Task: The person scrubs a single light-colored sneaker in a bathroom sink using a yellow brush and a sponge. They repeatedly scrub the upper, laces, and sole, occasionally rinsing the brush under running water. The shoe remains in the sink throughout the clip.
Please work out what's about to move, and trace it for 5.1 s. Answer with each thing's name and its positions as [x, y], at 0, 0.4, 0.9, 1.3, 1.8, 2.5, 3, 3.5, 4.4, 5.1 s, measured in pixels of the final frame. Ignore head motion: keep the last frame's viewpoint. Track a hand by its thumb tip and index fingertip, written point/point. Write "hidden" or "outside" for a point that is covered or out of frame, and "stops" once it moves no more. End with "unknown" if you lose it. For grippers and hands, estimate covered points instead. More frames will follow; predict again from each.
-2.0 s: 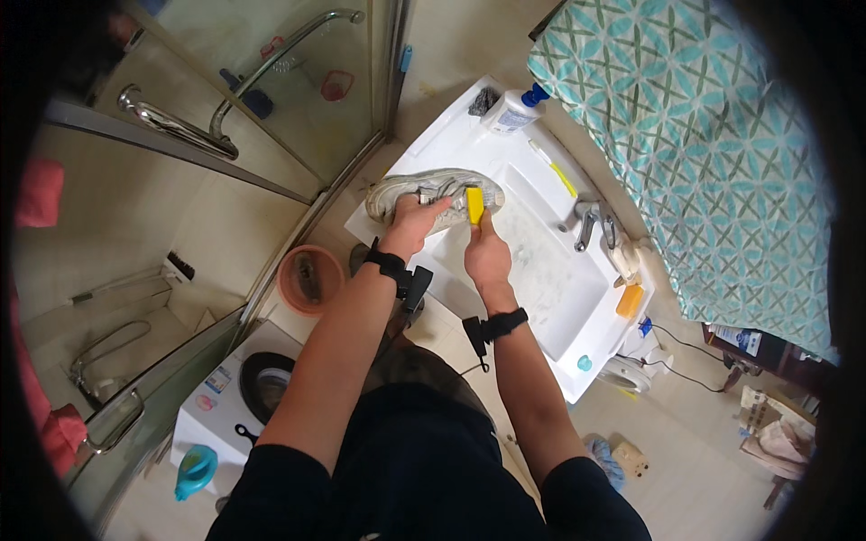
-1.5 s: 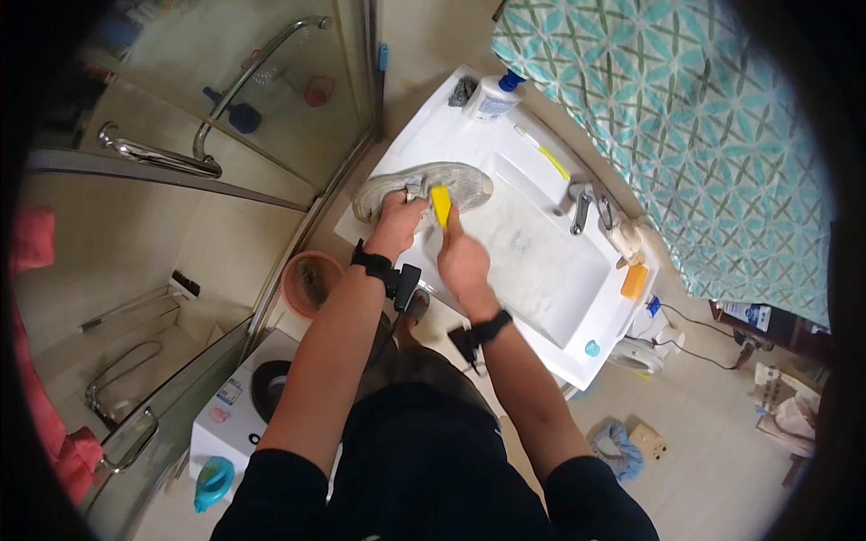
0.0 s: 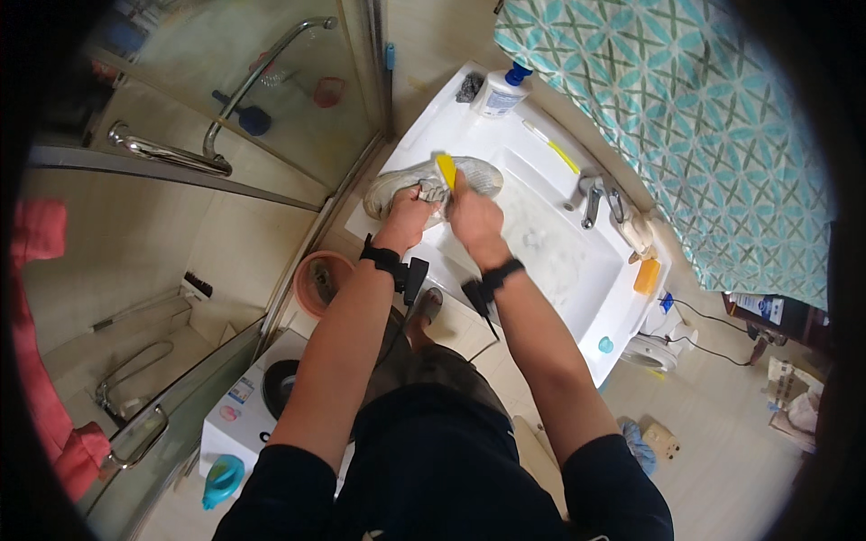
yellow scrub brush: [448, 173] [457, 168] [469, 184] [461, 190] [479, 200] [475, 168] [476, 182] [474, 156] [469, 187] [492, 174]
right hand: [458, 206]/[462, 180] [467, 208]/[471, 175] [479, 220]/[482, 185] [482, 220]/[481, 184] [480, 218]/[487, 189] [479, 201]/[486, 167] [483, 207]/[482, 170] [487, 196]/[492, 159] [486, 207]/[484, 174] [478, 191]/[496, 179]

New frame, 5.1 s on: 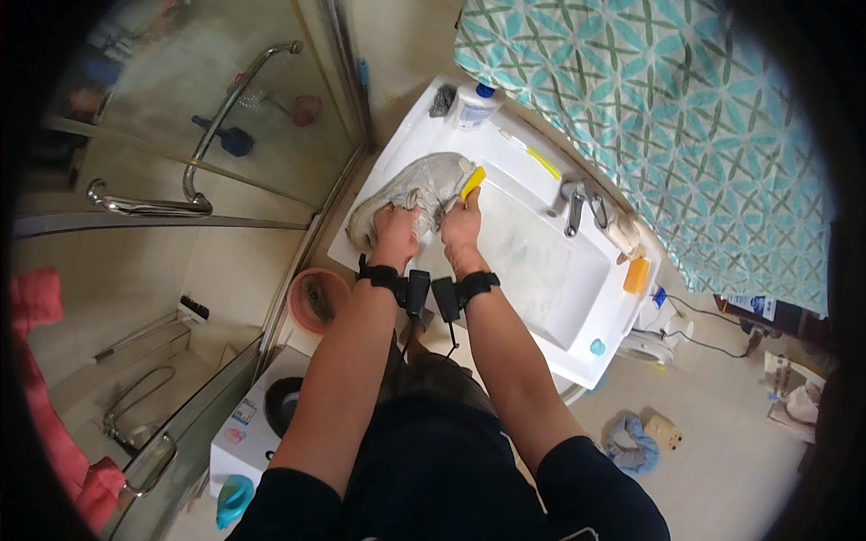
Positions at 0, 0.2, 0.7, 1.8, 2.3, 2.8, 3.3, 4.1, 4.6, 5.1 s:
yellow scrub brush: [471, 187] [455, 208] [457, 169] [458, 155] [449, 177] [472, 217] [459, 203] [440, 196] [436, 213] [456, 179]
left hand: [419, 207]/[410, 201] [419, 206]/[410, 200] [418, 207]/[410, 201] [420, 207]/[414, 201] [420, 208]/[415, 202] [423, 203]/[418, 199] [422, 225]/[410, 212] [407, 196]/[401, 197] stops
right hand: [458, 206]/[476, 191] [448, 217]/[467, 196] [470, 213]/[469, 171] [467, 185]/[471, 157] [467, 210]/[464, 173] [469, 235]/[480, 217] [450, 218]/[444, 210] [444, 215]/[453, 193] [444, 225]/[450, 200] [453, 212]/[459, 190]

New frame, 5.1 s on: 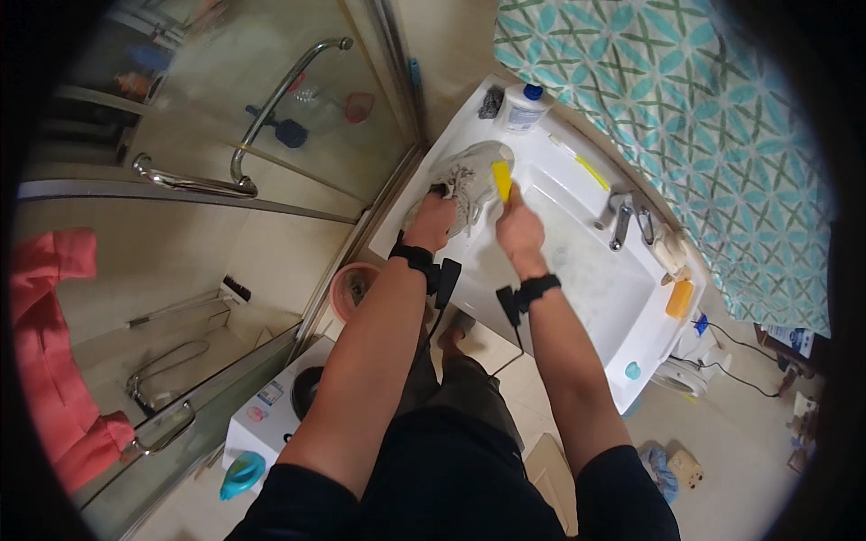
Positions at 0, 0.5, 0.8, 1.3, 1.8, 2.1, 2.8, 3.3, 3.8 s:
yellow scrub brush: [503, 183] [494, 185] [507, 178] [513, 174] [509, 174] [498, 167] [492, 238] [466, 217] [471, 251]
left hand: [451, 201]/[451, 199] [458, 203]/[456, 201] [462, 199]/[457, 195] [462, 202]/[457, 202] [458, 202]/[453, 200] [460, 199]/[458, 200] [456, 192]/[461, 206] [455, 191]/[473, 204] [455, 190]/[474, 205]
right hand: [499, 216]/[506, 194] [494, 213]/[506, 189] [501, 208]/[515, 192] [502, 193]/[510, 192] [497, 194]/[514, 184] [491, 198]/[506, 183] [489, 266]/[499, 243] [474, 253]/[481, 223] [473, 273]/[479, 240]

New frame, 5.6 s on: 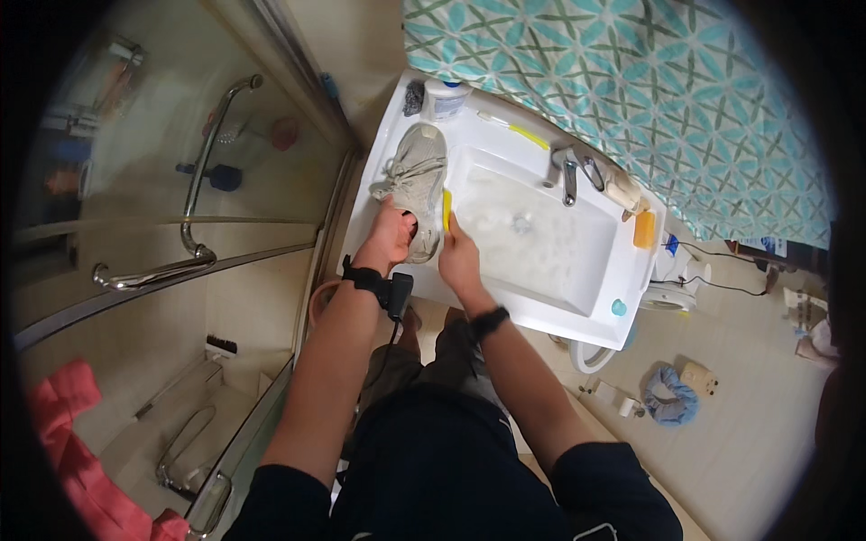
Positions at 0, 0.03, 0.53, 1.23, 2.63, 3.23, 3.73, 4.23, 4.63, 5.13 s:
light gray sneaker: [417, 187] [417, 187] [413, 184] [416, 186] [408, 186] [411, 189] [418, 184] [412, 204] [375, 212] [372, 206]
yellow scrub brush: [447, 211] [447, 200] [444, 193] [437, 199] [435, 158] [455, 237] [452, 205] [462, 221] [446, 193] [446, 232]
left hand: [389, 193]/[420, 199] [388, 193]/[418, 199] [392, 188]/[421, 205] [391, 193]/[417, 207] [389, 198]/[417, 208] [425, 246]/[418, 243] [439, 220]/[431, 222] [465, 257]/[450, 254] [432, 214]/[432, 221] [409, 192]/[416, 197]
right hand: [447, 238]/[453, 215] [447, 238]/[453, 215] [446, 230]/[451, 210] [452, 223]/[448, 191] [443, 190]/[449, 163] [460, 260]/[462, 240] [456, 228]/[458, 206] [460, 251]/[462, 229] [450, 219]/[451, 201] [457, 246]/[458, 221]

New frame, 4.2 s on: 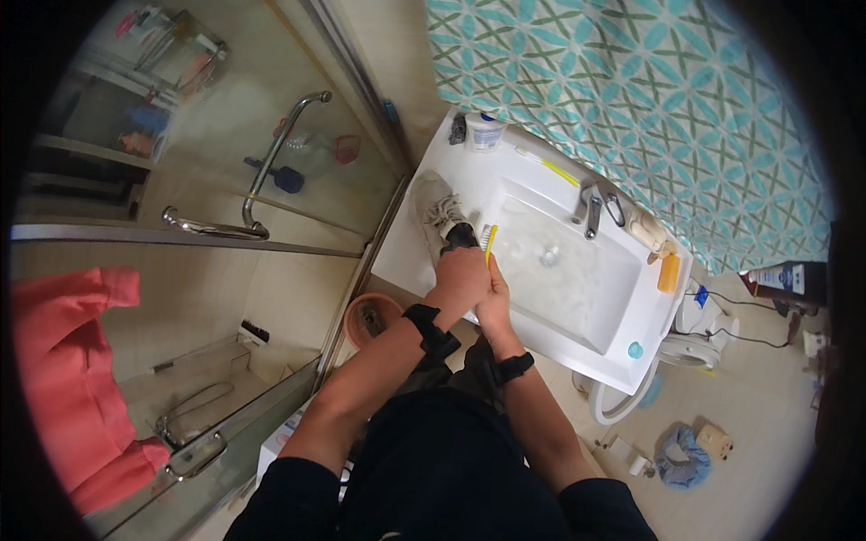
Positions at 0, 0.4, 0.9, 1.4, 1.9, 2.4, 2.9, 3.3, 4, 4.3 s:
light gray sneaker: [445, 220] [413, 225] [413, 221] stops
yellow scrub brush: [490, 243] [479, 217] [474, 251] [447, 228] [452, 235] [467, 263] [453, 241] [451, 232] [456, 240] [470, 247]
left hand: [486, 275]/[473, 270] [463, 233]/[463, 240] [447, 213]/[453, 218] [419, 198]/[462, 214] [406, 198]/[461, 217] [399, 204]/[459, 215] [394, 206]/[458, 208] [394, 209]/[457, 207] [393, 212]/[455, 206] [444, 206]/[461, 211]
right hand: [484, 269]/[489, 251] [479, 241]/[483, 225] [482, 265]/[486, 243] [466, 259]/[467, 234] [467, 262]/[469, 237] [473, 270]/[472, 245] [471, 263]/[468, 241] [470, 258]/[467, 233] [467, 257]/[463, 232] [481, 268]/[482, 243]

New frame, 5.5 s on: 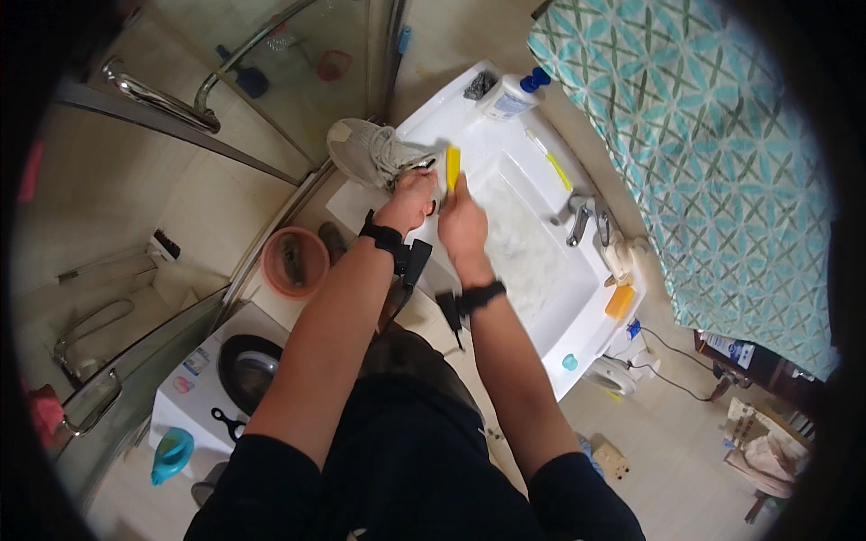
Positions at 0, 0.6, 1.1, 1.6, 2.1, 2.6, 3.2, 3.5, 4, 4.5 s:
yellow scrub brush: [452, 170] [445, 209] [450, 208] [448, 163] [446, 174] [468, 168] [451, 188] [450, 168] [440, 182] [457, 211]
right hand: [451, 210]/[462, 187] [448, 224]/[461, 196] [450, 228]/[462, 200] [448, 210]/[462, 184] [449, 215]/[461, 186] [470, 191]/[477, 175] [450, 215]/[462, 190] [448, 203]/[462, 182] [444, 209]/[455, 188] [456, 218]/[468, 202]

